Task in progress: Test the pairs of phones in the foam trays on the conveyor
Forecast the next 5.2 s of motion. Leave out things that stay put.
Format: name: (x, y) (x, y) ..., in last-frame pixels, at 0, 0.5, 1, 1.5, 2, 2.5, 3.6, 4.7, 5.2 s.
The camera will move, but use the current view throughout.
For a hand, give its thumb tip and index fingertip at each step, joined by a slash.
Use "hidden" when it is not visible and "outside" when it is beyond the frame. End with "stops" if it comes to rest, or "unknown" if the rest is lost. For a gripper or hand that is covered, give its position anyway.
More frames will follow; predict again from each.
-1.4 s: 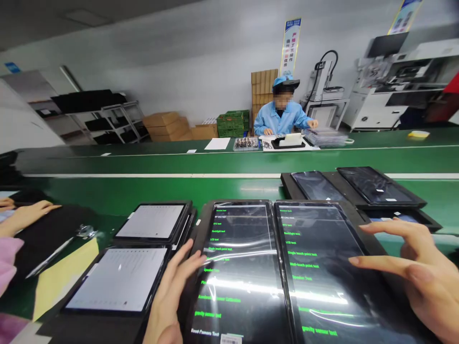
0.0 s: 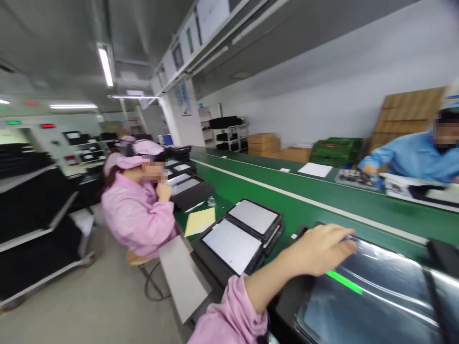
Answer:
black tablet in plastic film: (373, 291) (373, 291) (373, 291) (373, 291) (372, 271) (383, 273) (363, 291) stops
black tablet in plastic film: (448, 311) (448, 311) (448, 311) (448, 311) outside outside outside stops
left hand: (358, 243)/(354, 235) (404, 249)/(400, 262) (400, 229)/(383, 245) (421, 214)/(392, 236) (433, 219)/(403, 240) (458, 248)/(416, 260) (406, 239)/(386, 239) (393, 280)/(407, 276) (406, 287)/(417, 286)

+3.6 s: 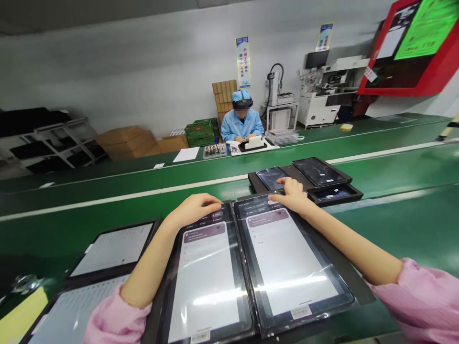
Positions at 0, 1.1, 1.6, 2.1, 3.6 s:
left hand: (222, 204)/(221, 207) (210, 253)/(224, 236) (217, 252)/(231, 237) (228, 234)/(236, 217) outside/(138, 295)
right hand: (268, 197)/(277, 185) (312, 229)/(293, 231) (304, 211)/(294, 221) unknown

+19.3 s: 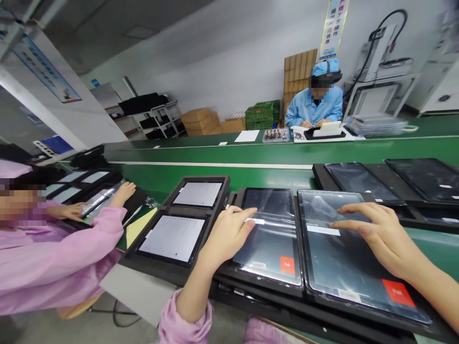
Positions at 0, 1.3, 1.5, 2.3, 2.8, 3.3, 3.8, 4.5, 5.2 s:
black tablet in plastic film: (265, 234) (265, 234) (265, 234) (265, 234) (265, 234) (267, 227) (272, 215) (263, 231) (263, 231)
black tablet in plastic film: (348, 248) (348, 248) (348, 248) (348, 248) (348, 248) (340, 238) (359, 236) (344, 242) (344, 242)
left hand: (252, 215)/(257, 212) (287, 202)/(288, 186) (300, 205)/(302, 184) (269, 176)/(269, 192) (288, 167)/(287, 182) (294, 166)/(285, 182) (293, 177)/(290, 186) (282, 188)/(285, 180) (262, 178)/(264, 179)
right hand: (357, 227)/(330, 227) (341, 219)/(322, 226) (354, 190)/(337, 191) (379, 171)/(347, 184) (361, 178)/(342, 189) (340, 177)/(347, 183) (355, 150)/(347, 166) (335, 188)/(352, 173) (374, 201)/(362, 201)

